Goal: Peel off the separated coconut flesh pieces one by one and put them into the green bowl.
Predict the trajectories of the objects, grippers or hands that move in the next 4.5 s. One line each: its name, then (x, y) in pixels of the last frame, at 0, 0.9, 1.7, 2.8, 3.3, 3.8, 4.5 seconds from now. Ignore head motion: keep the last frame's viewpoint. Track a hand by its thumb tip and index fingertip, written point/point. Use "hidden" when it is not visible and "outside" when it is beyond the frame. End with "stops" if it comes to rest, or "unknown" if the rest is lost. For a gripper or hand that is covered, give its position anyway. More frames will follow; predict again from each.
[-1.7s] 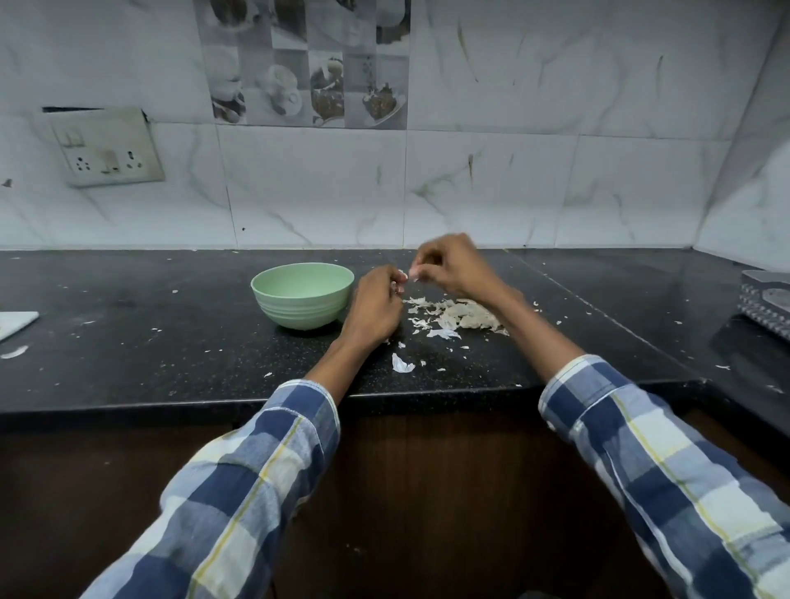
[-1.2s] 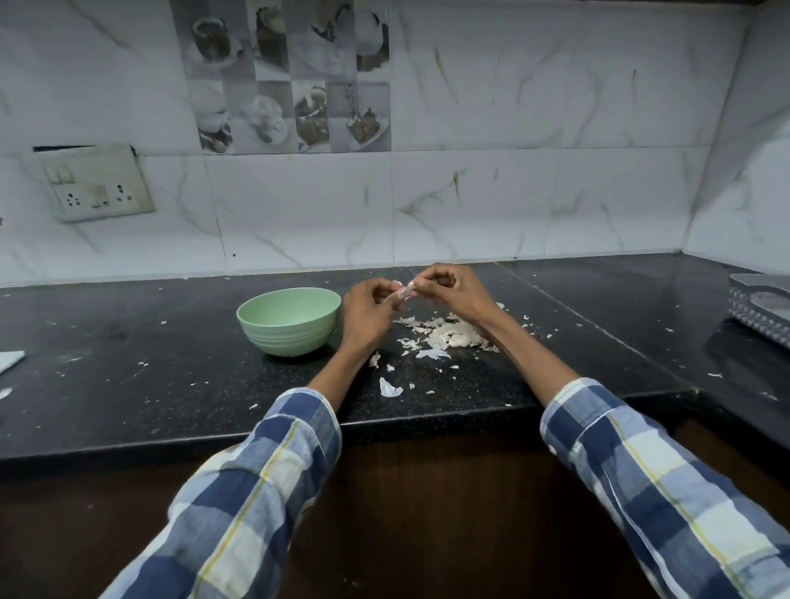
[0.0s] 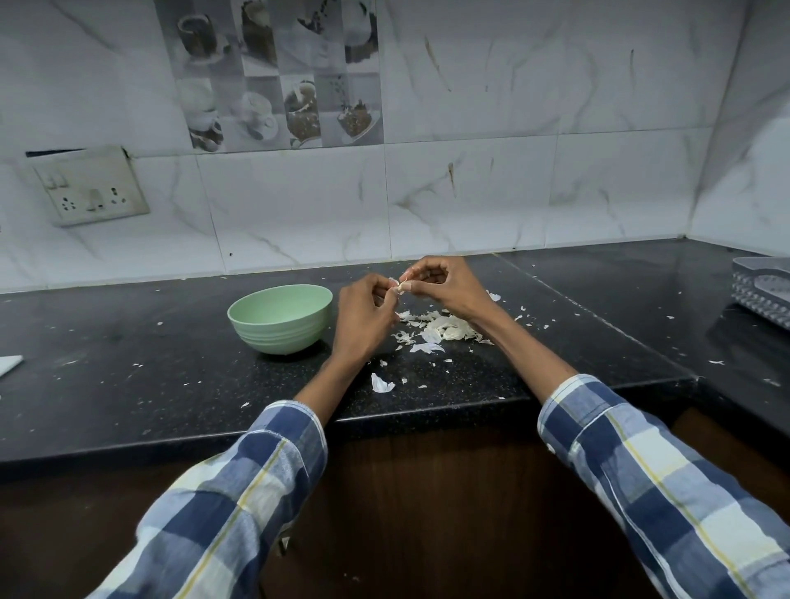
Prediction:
left hand: (393, 287)/(396, 288) (398, 291)/(398, 297) (394, 293)/(398, 295) (390, 275)/(393, 293) (389, 278)/(392, 291) (389, 275)/(392, 290) (380, 273)/(384, 290)

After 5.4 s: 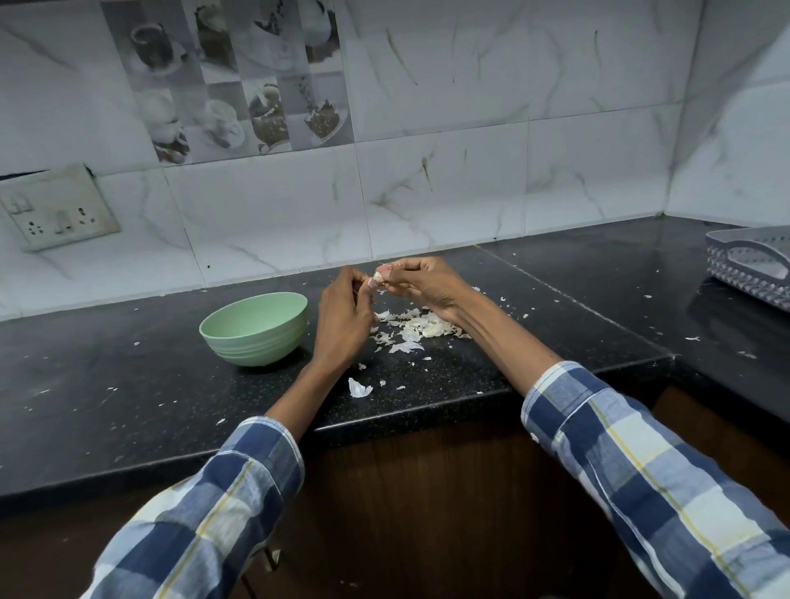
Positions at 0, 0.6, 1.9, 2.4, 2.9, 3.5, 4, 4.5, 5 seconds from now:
small pale garlic-like piece: (377, 278) (393, 271) (296, 284) (346, 329) (376, 286) (386, 287) (378, 297) (369, 302) hidden
left hand: (369, 279)/(369, 289) (363, 300)/(386, 290) (285, 305)/(285, 311) (308, 312)/(304, 317) (348, 305)/(348, 305) (381, 310)/(369, 304) (377, 304)/(371, 301) (357, 314)/(371, 315) (357, 298)/(361, 305)
right hand: (385, 280)/(381, 276) (395, 273)/(397, 272) (299, 281)/(306, 282) (342, 333)/(348, 327) (376, 291)/(378, 282) (389, 295)/(387, 281) (375, 307)/(380, 293) (375, 308)/(378, 300) (383, 298)/(384, 297)

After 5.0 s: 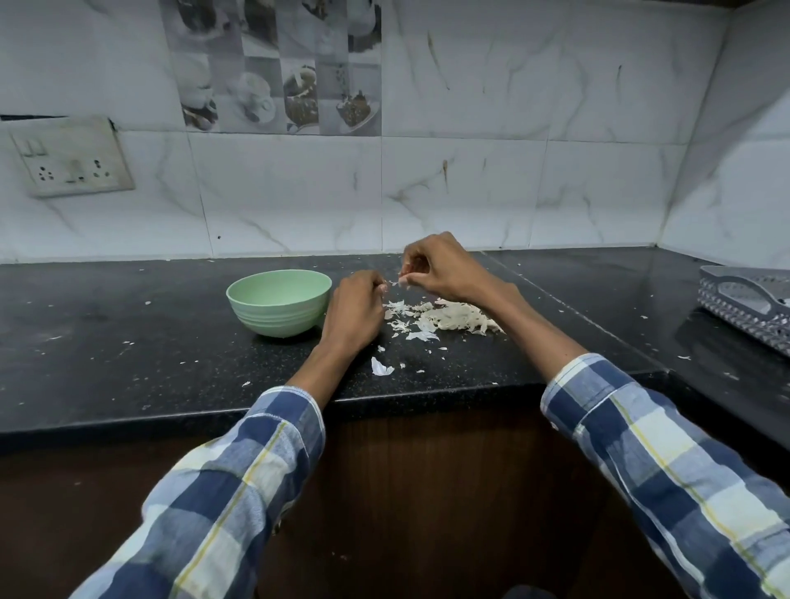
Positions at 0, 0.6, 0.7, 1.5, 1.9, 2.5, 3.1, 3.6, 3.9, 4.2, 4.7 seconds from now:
small pale garlic-like piece: hidden hidden hidden (403, 313) (407, 316) (405, 270) (397, 277) (400, 271) stops
left hand: (379, 284)/(381, 291) (376, 284)/(380, 291) (375, 283)/(379, 292) (373, 289)/(380, 290) (377, 286)/(382, 289) (396, 269)/(399, 271) (383, 273)/(387, 281) (396, 266)/(397, 277) (402, 273)/(397, 267) (398, 270)/(400, 271) (405, 271)/(399, 271)
right hand: (404, 287)/(407, 286) (405, 307)/(408, 307) (405, 293)/(406, 291) (404, 316)/(407, 311) (406, 316)/(410, 311) (413, 272)/(413, 266) (404, 281)/(405, 279) (406, 278)/(405, 269) (409, 279)/(407, 267) (410, 280)/(411, 274) (410, 282)/(411, 276)

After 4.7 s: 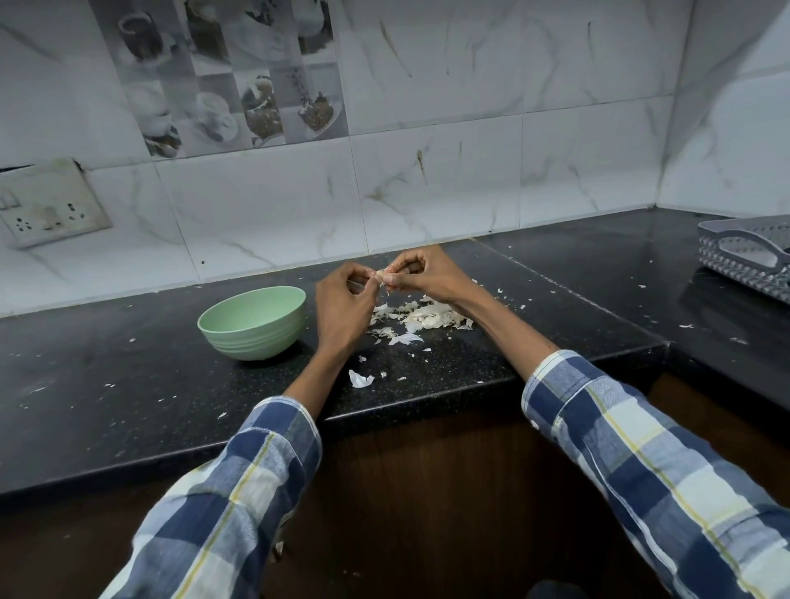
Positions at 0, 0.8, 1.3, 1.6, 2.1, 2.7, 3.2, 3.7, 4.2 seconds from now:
left hand: (380, 274)/(374, 275) (374, 276)/(383, 289) (384, 275)/(374, 276) (380, 272)/(375, 280) (363, 265)/(365, 283) (363, 268)/(365, 290) (364, 270)/(376, 285) stops

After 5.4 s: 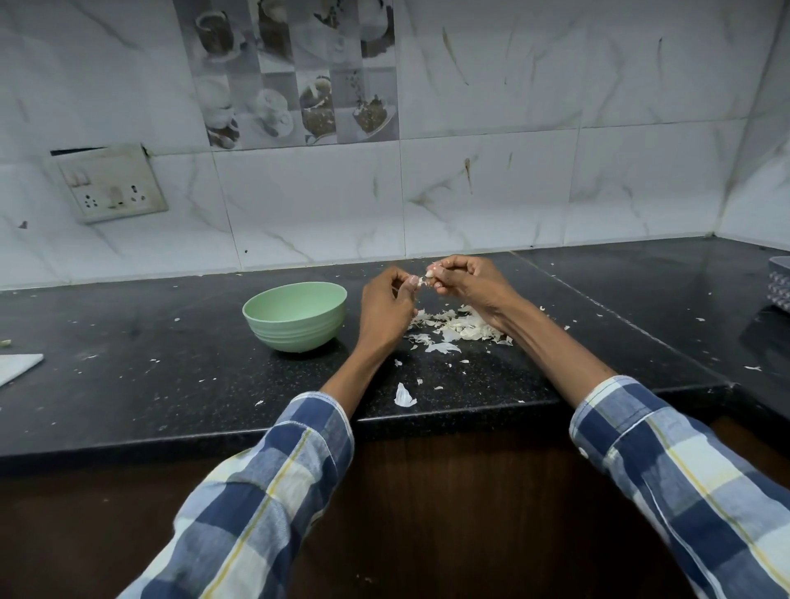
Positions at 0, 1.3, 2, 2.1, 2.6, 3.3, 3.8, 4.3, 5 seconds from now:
left hand: (410, 278)/(415, 288) (417, 280)/(418, 285) (414, 283)/(410, 291) (413, 286)/(413, 291) (406, 274)/(408, 293) (415, 283)/(410, 291) (422, 290)/(414, 297) (424, 279)/(416, 283) (419, 283)/(419, 287)
right hand: (435, 277)/(431, 273) (426, 287)/(427, 278) (423, 281)/(420, 275) (423, 282)/(420, 276) (420, 282)/(420, 278) (426, 282)/(425, 276) (423, 283)/(421, 277) (424, 277)/(425, 274) (423, 289)/(424, 277)

